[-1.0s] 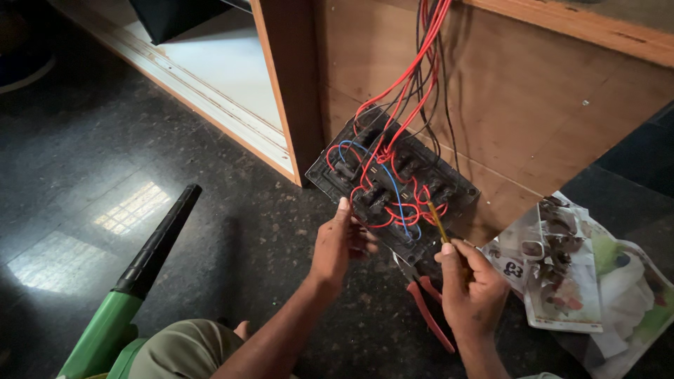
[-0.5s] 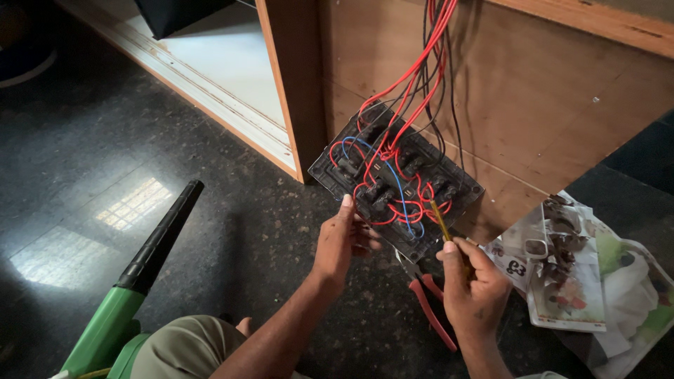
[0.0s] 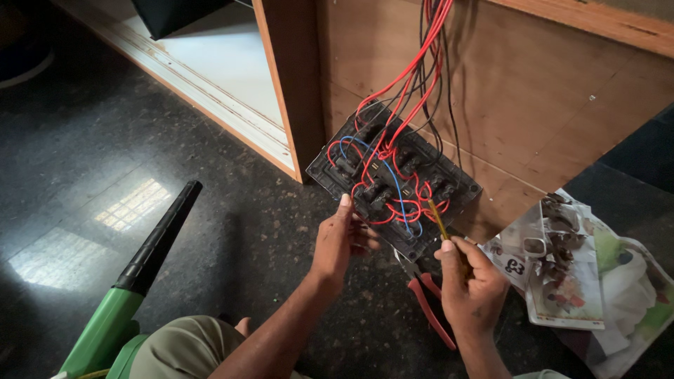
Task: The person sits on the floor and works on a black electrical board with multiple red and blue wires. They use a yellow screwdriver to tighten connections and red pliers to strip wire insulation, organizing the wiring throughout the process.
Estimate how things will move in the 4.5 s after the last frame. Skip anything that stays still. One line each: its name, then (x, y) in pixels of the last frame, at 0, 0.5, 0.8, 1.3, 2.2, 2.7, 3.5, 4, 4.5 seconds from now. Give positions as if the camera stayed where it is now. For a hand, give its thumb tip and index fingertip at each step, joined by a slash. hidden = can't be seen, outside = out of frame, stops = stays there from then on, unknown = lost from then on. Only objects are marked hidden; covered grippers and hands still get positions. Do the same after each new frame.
yellow screwdriver: (447, 239) (446, 238) (446, 240) (465, 229) (478, 239) (474, 232) stops
left hand: (340, 198)/(367, 226) (341, 198)/(368, 225) (342, 199)/(365, 224) (347, 203)/(362, 224) (365, 219)/(365, 229) stops
right hand: (447, 244)/(446, 239) (446, 244)/(447, 238) (448, 248)/(452, 236) (458, 246)/(470, 234) (485, 255)/(490, 245) (482, 250)/(484, 234) stops

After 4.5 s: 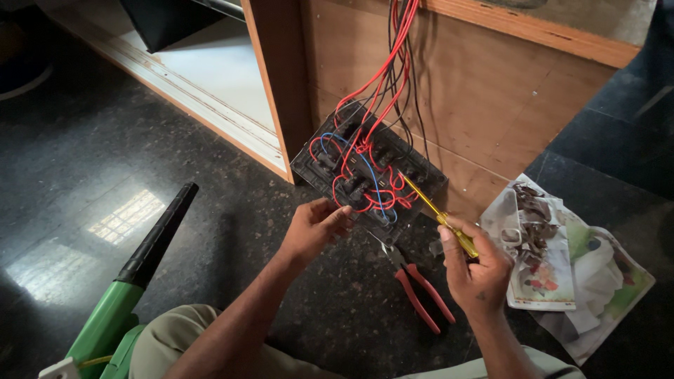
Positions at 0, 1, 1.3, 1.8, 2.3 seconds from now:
left hand: (346, 209)/(346, 219) (347, 209)/(347, 219) (347, 208)/(347, 217) (345, 208)/(345, 215) (298, 172)/(304, 173)
right hand: (445, 231)/(448, 217) (443, 232)/(448, 218) (458, 232)/(466, 215) (446, 233)/(454, 220) (447, 233)/(457, 220)

